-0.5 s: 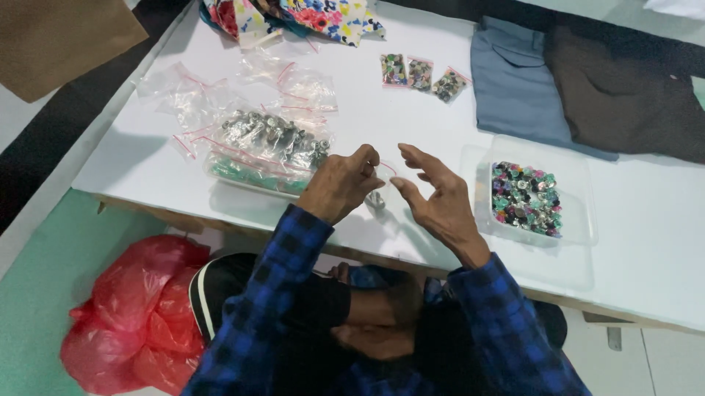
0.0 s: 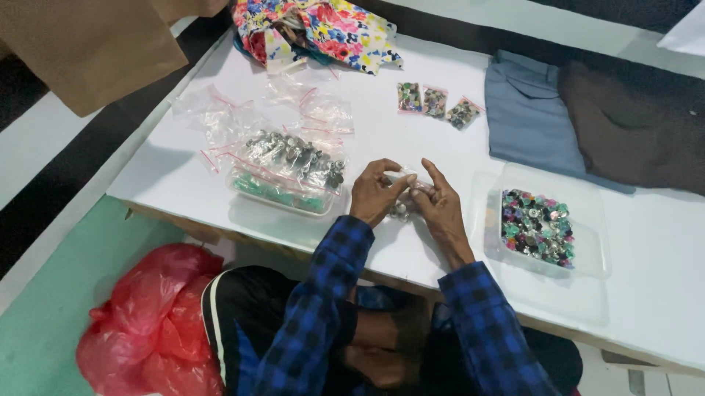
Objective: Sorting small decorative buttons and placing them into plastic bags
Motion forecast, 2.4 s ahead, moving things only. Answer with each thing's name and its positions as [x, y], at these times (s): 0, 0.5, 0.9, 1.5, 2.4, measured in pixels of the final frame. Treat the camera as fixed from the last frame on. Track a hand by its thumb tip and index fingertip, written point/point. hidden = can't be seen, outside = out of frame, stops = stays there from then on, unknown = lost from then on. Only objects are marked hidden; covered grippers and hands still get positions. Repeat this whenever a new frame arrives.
small clear zip bag of silver buttons: [402, 198] [402, 211] [391, 190] [402, 178] [401, 186]
left hand: [417, 176]/[399, 169] [411, 182]/[402, 184] [381, 157]/[378, 167] [380, 161]/[382, 166] [383, 195]/[376, 198]
right hand: [415, 195]/[424, 160] [414, 187]/[414, 182] [396, 197]/[402, 182] [419, 179]/[425, 167] [421, 181]/[425, 175]

